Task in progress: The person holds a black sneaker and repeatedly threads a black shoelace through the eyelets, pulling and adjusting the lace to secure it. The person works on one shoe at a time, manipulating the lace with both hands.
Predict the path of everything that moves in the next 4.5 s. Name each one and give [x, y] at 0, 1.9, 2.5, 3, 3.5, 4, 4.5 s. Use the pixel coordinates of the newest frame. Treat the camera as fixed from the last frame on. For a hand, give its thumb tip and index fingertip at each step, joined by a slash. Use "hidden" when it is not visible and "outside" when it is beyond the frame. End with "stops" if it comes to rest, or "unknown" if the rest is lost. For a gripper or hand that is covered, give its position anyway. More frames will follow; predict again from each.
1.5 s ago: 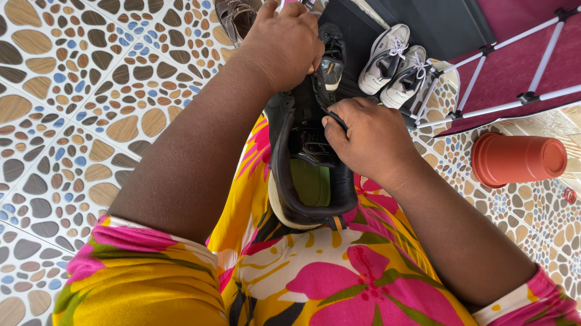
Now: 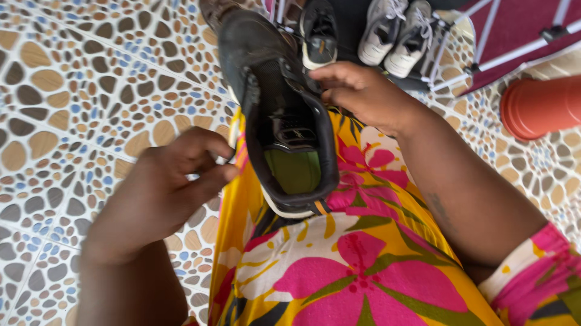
black sneaker: [277, 113] [282, 133] [282, 98] [287, 97] [287, 98] [291, 97] [285, 101]
black shoelace: [232, 156] [467, 72] [267, 177] [239, 153] [240, 161] [248, 167] [249, 176]
left hand: [229, 174]/[228, 159] outside [255, 57]/[240, 34] [254, 62]/[242, 62] [253, 60]/[243, 61] [255, 56]/[244, 51] [268, 41]/[275, 38]

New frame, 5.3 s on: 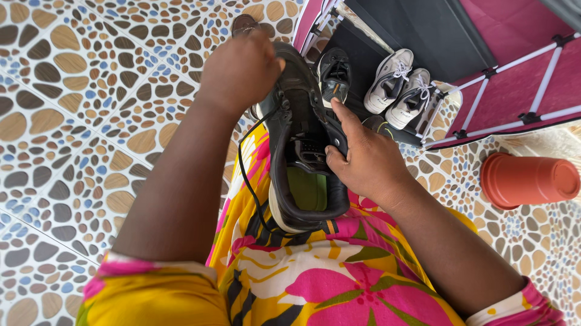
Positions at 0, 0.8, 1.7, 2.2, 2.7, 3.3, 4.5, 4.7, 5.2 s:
black sneaker: [301, 136] [299, 126] [311, 115] [368, 149] [358, 221] [308, 129] [399, 139] [398, 132] [400, 132]
black shoelace: [243, 168] [257, 143] [261, 152] [429, 89] outside [471, 249] [403, 185] [396, 176] [400, 177]
left hand: [280, 67]/[262, 59] [260, 145]/[258, 119] [284, 78]/[290, 55] [380, 15]/[367, 11] [398, 63]/outside [293, 68]/[275, 73] [391, 107]/[377, 87] [399, 105]/[376, 88] [403, 106]/[378, 101]
right hand: [331, 151]/[339, 99] [329, 143]/[337, 103] [340, 110]/[341, 88] [524, 35]/[490, 77] [518, 154]/[465, 136] outside/[490, 310] [423, 164]/[442, 132] [411, 159]/[429, 123] [419, 153]/[443, 127]

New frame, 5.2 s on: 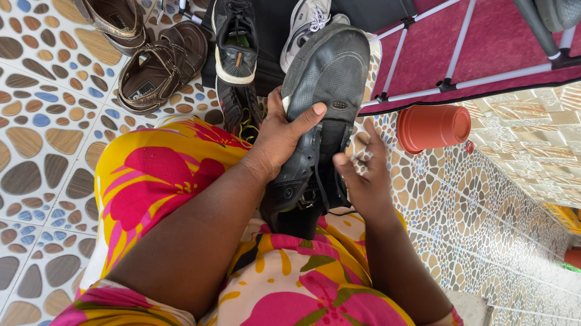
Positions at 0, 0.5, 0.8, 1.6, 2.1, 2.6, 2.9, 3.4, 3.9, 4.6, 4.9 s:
black sneaker: [318, 131] [317, 131] [323, 134] [319, 134] [318, 150] [319, 140] [318, 140] [321, 148] [329, 135] [318, 146] [319, 145]
black shoelace: [320, 186] [359, 190] [394, 89] [340, 143] [361, 192] [360, 197] [388, 181] [357, 134] [277, 161] [390, 167] [341, 148]
left hand: [323, 106]/[291, 86] [323, 108]/[294, 86] [329, 111]/[300, 93] [327, 105]/[295, 90] [336, 121]/[301, 91] [331, 116]/[290, 94] [325, 115]/[293, 92] [333, 125]/[300, 97] [339, 127]/[306, 100] [327, 122]/[293, 97] [329, 122]/[293, 94]
right hand: [339, 159]/[362, 126] [378, 183]/[376, 176] [545, 45]/[516, 61] [342, 140]/[350, 132] [331, 102]/[332, 96] [348, 198]/[359, 192] [447, 242]/[431, 224] [459, 83]/[449, 72] [304, 171]/[301, 156] [535, 129]/[533, 124] [353, 150]/[351, 146]

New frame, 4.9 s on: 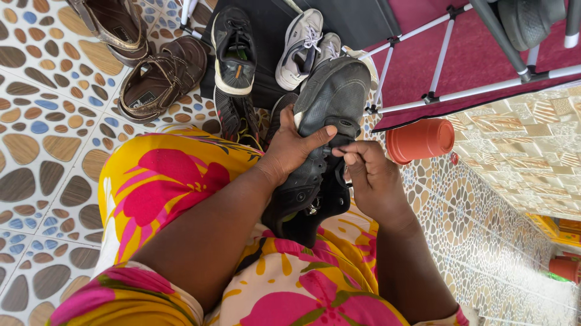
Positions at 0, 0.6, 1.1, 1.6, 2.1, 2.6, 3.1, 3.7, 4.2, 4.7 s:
black shoelace: [343, 156] [348, 151] [338, 140] [338, 139] [336, 140] [335, 139] [337, 139] [339, 132] [339, 136] [337, 139]
right hand: [354, 158]/[352, 154] [356, 149]/[353, 140] [342, 147]/[341, 138] [344, 145]/[346, 138] [338, 144]/[341, 139] [335, 149]/[335, 143] [336, 150]/[341, 140] [338, 145]/[340, 136] [334, 146]/[338, 141] [336, 150]/[341, 140]

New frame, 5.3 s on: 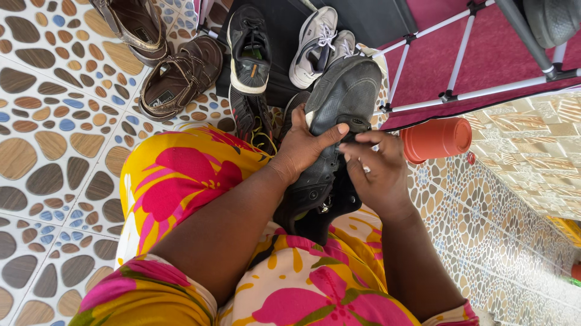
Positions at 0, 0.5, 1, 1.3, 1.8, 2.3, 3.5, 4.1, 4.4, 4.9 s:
black sneaker: [327, 152] [324, 149] [324, 147] [326, 145] [325, 145] [322, 144] [325, 142] [324, 148] [326, 147] [315, 136]
black shoelace: [345, 145] [348, 140] [304, 193] [299, 197] [257, 217] [276, 222] [272, 219] [269, 222] [272, 219] [410, 157]
left hand: [346, 129]/[307, 105] [341, 128]/[310, 106] [337, 125]/[306, 104] [340, 126]/[309, 106] [339, 125]/[306, 103] [339, 124]/[306, 101] [331, 117]/[303, 103] [333, 121]/[306, 105] [334, 126]/[306, 106] [315, 104]/[292, 88]
right hand: [349, 157]/[343, 149] [330, 180]/[331, 174] [331, 179]/[330, 167] [341, 164]/[334, 152] [308, 212]/[300, 202] [339, 163]/[329, 151] [326, 182]/[318, 173] [364, 139]/[367, 124] [359, 158]/[362, 150] outside

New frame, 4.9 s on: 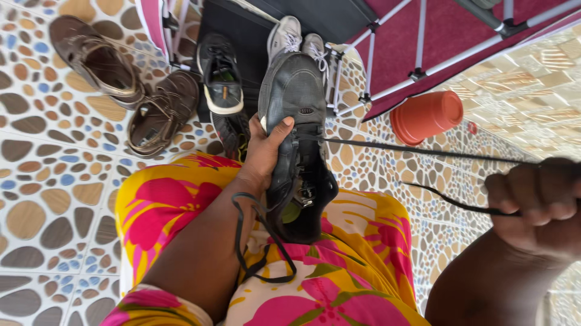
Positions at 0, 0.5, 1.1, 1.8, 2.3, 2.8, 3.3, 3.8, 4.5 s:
black sneaker: [297, 147] [237, 114] [239, 192] [234, 217] [238, 235] [244, 204] [218, 208] [227, 211] [227, 205]
black shoelace: [381, 147] [263, 231] [216, 283] [271, 204] [290, 231] [239, 201] [273, 224] [266, 252] [251, 260]
left hand: [287, 118]/[269, 108] [214, 120]/[193, 110] [178, 300]/[189, 283] [209, 211]/[178, 166] [189, 201]/[174, 164] [237, 210]/[241, 186] [265, 255]/[264, 243] [231, 226]/[219, 215] [220, 215]/[215, 203]
right hand: [580, 178]/[560, 181] [311, 210]/[316, 176] [322, 189]/[311, 181] [278, 161]/[267, 154] [189, 157]/[202, 153] [269, 266]/[270, 258] [274, 179]/[258, 179] [268, 197]/[256, 191] [244, 204]/[239, 193]

